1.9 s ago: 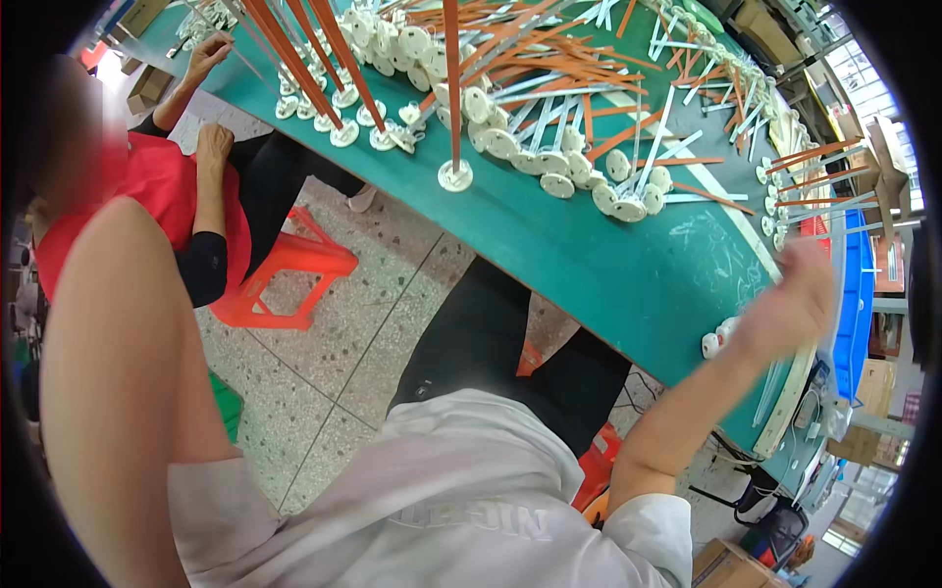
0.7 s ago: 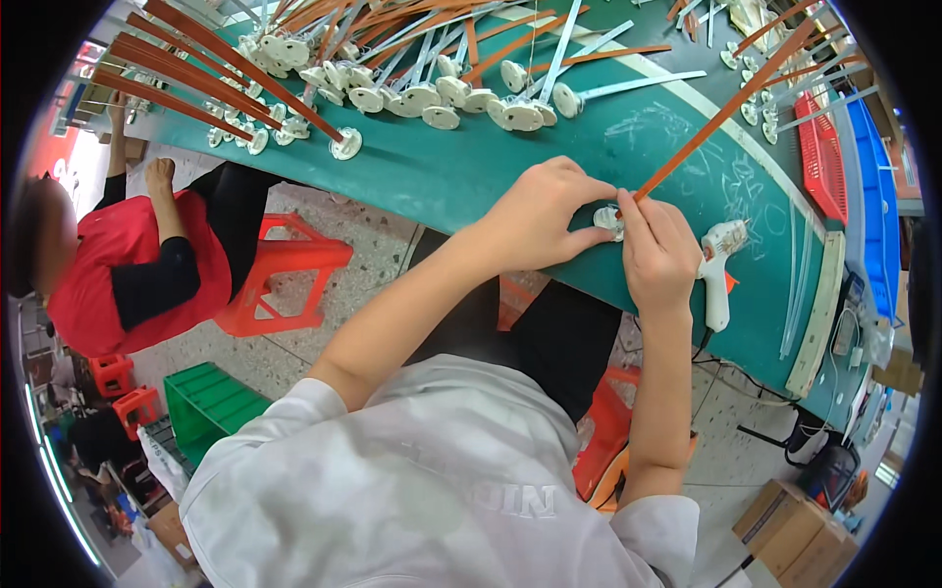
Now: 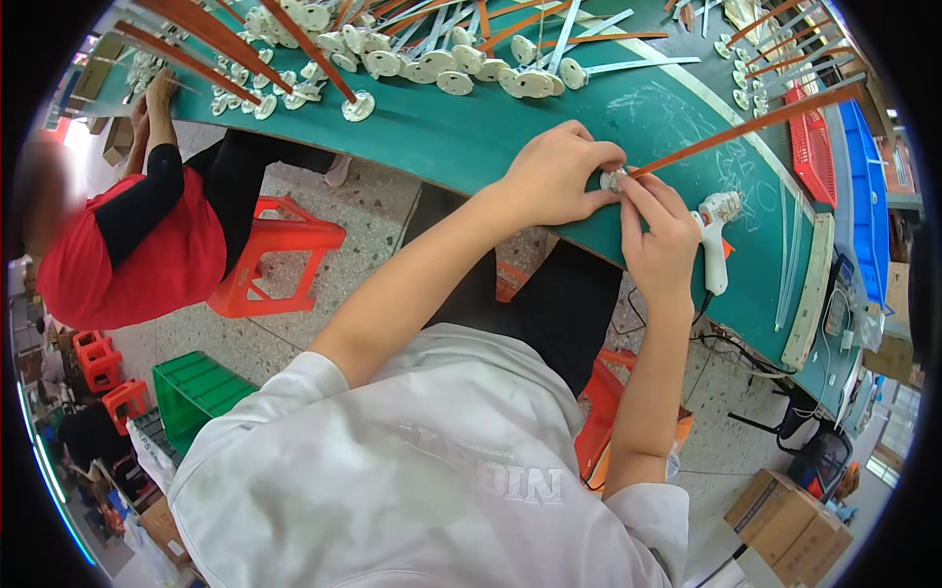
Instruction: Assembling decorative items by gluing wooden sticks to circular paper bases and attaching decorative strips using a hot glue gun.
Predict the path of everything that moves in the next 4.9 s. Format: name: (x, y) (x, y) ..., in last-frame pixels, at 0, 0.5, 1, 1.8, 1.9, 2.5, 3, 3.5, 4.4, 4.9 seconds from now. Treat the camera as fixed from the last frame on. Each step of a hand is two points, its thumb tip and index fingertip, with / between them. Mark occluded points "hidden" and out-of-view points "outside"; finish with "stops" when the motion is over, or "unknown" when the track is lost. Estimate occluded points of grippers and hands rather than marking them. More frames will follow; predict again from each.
white hot glue gun: (712, 232) (712, 232) (712, 232) (710, 220) (731, 235) (671, 262) (661, 256) (662, 253) (628, 255) (622, 262)
orange-backed strip on round white base: (718, 140) (702, 144) (670, 129) (650, 108) (669, 115) (648, 111) (642, 106) (639, 101) (634, 100) (629, 100)
left hand: (607, 197)/(621, 163) (601, 201)/(614, 167) (592, 196)/(612, 168) (599, 200)/(617, 169) (598, 200)/(616, 170) (590, 198)/(613, 171) stops
right hand: (628, 196)/(627, 177) (638, 223)/(649, 223) (612, 199)/(624, 193) (708, 255)/(726, 225) (718, 266)/(728, 236) (635, 288)/(643, 265) (629, 284)/(634, 262) (630, 280)/(634, 259) (610, 277)/(620, 282) (606, 284)/(622, 293)

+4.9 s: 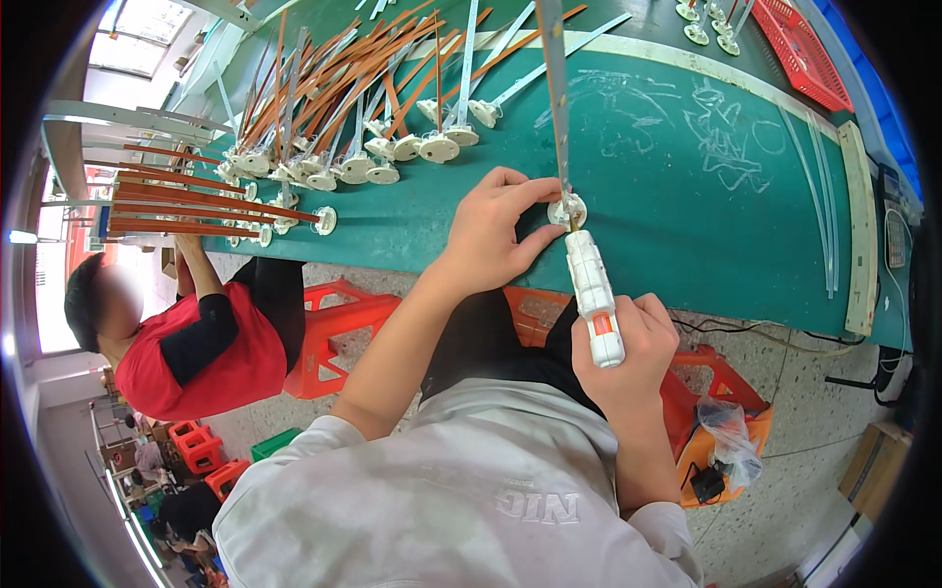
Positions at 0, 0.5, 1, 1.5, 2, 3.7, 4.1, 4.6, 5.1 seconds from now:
white hot glue gun: (593, 294) (593, 291) (592, 288) (592, 291) (595, 290) (630, 284) (700, 264) (665, 266) (655, 267)
orange-backed strip on round white base: (559, 106) (560, 104) (556, 105) (553, 106) (552, 105) (550, 102) (608, 97) (680, 120) (696, 168)
left hand: (550, 231)/(564, 194) (555, 230)/(563, 189) (546, 231)/(563, 195) (550, 230)/(562, 195) (550, 230)/(562, 195) (551, 229)/(556, 196) (581, 233)/(567, 186) (592, 241)/(573, 202) (571, 235)/(579, 179)

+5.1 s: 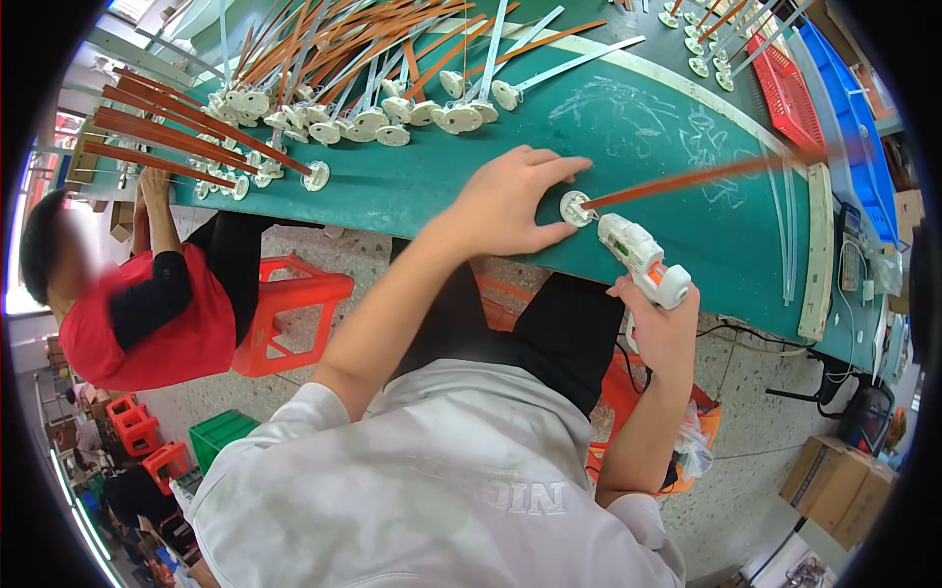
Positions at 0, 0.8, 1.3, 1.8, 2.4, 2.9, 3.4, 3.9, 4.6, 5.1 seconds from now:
white hot glue gun: (642, 260) (650, 281) (636, 279) (630, 279) (632, 280) (632, 278) (633, 280) (632, 282) (629, 279) (634, 285)
orange-backed strip on round white base: (692, 179) (662, 155) (648, 142) stops
left hand: (570, 221)/(585, 172) (577, 226)/(569, 195) stops
right hand: (624, 285)/(624, 276) (625, 305)/(627, 292) (614, 303)/(616, 291) (605, 299)/(611, 287) (607, 297)/(611, 294) (608, 298)/(612, 297) (607, 298)/(613, 299) (608, 301)/(615, 295) (603, 298)/(619, 303) (612, 303)/(618, 301)

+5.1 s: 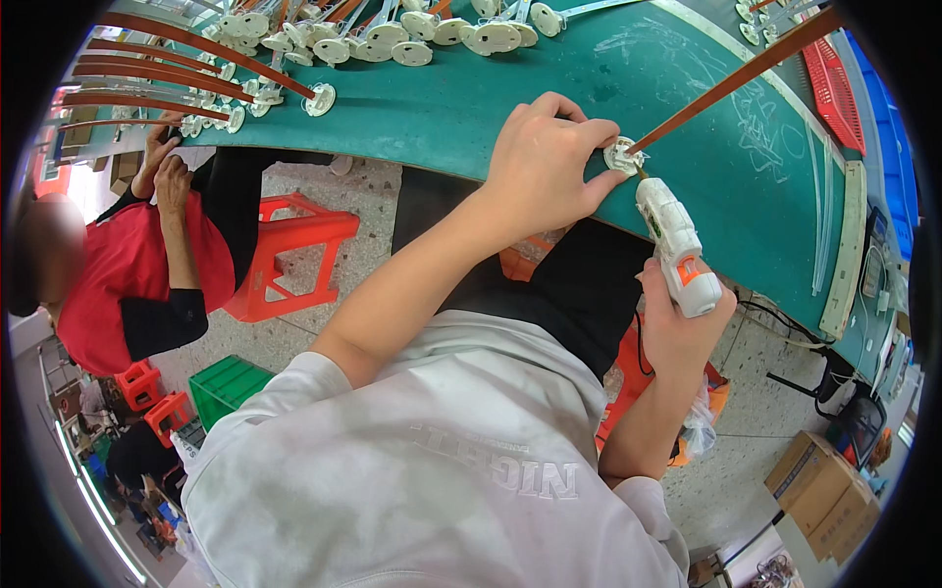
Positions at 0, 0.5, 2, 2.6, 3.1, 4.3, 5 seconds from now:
white hot glue gun: (676, 244) (673, 245) (731, 210) stops
orange-backed strip on round white base: (718, 91) (708, 86) (792, 19) (790, 1) stops
orange-backed strip on round white base: (589, 9) (589, 9) (589, 9) (589, 9) (579, 17) (710, 60) (713, 132)
left hand: (611, 175)/(610, 136) (614, 174)/(612, 137) (565, 189)/(583, 192) (586, 221)/(582, 216) (599, 209)/(595, 202) (592, 152)/(601, 124) (608, 167)/(623, 134)
right hand: (649, 261)/(655, 259) (651, 261)/(657, 262) outside/(738, 2) outside (602, 44)/(591, 26) (626, 149)/(637, 137) (620, 149)/(629, 140)

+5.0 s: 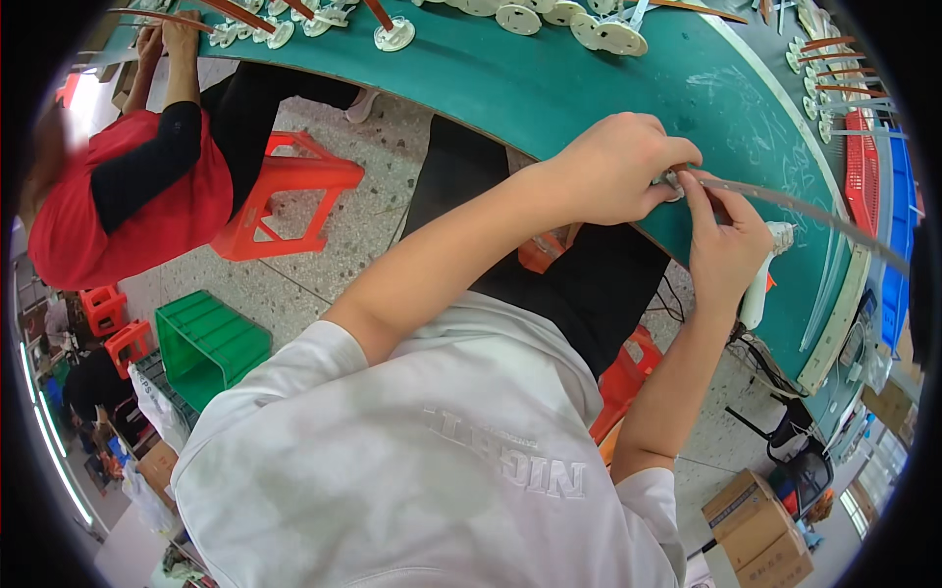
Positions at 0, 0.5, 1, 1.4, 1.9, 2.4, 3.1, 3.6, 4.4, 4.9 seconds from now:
white hot glue gun: (768, 260) (768, 260) (768, 260) (768, 260) (768, 260) (768, 260) (758, 253) (757, 309) (679, 273) (677, 271)
orange-backed strip on round white base: (780, 198) (781, 178) (784, 176) (784, 177) (784, 176) (786, 178) stops
right hand: (686, 179)/(694, 173) (682, 211)/(687, 193) (676, 207)/(685, 192) (661, 207)/(671, 185) (680, 225)/(692, 206) (647, 209)/(665, 177) (740, 289)/(770, 261) (727, 339)/(745, 285) (651, 294)/(656, 282) (647, 281)/(655, 280)

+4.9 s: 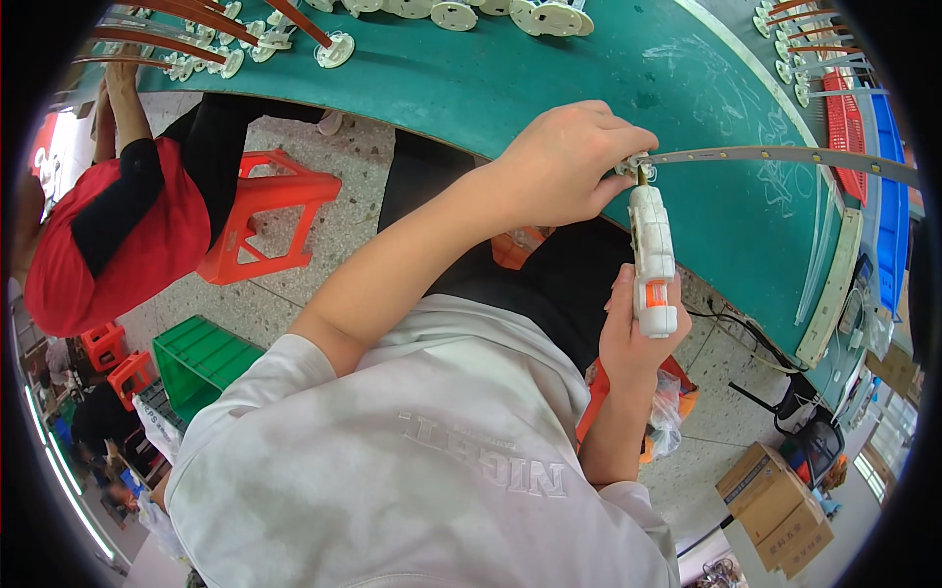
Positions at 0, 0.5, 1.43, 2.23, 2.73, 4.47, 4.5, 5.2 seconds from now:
white hot glue gun: (652, 257) (656, 261) (660, 260) (656, 262) (648, 260) (670, 266) (668, 265) (666, 277)
orange-backed strip on round white base: (765, 153) (766, 153) (767, 147) (771, 149) (762, 142) (770, 199) (772, 186) (763, 153)
left hand: (623, 177)/(650, 151) (625, 179)/(650, 151) (625, 180)/(647, 151) (617, 176)/(656, 153) (621, 175)/(659, 137) (612, 179)/(660, 136) (612, 179)/(657, 135) (619, 189)/(629, 136)
right hand: (621, 271)/(630, 269) (628, 272)/(634, 269) (626, 272)/(637, 288) (630, 274)/(634, 265) (617, 277)/(629, 270) (645, 284)/(646, 270) (644, 283)/(646, 270) (639, 295)/(640, 282)

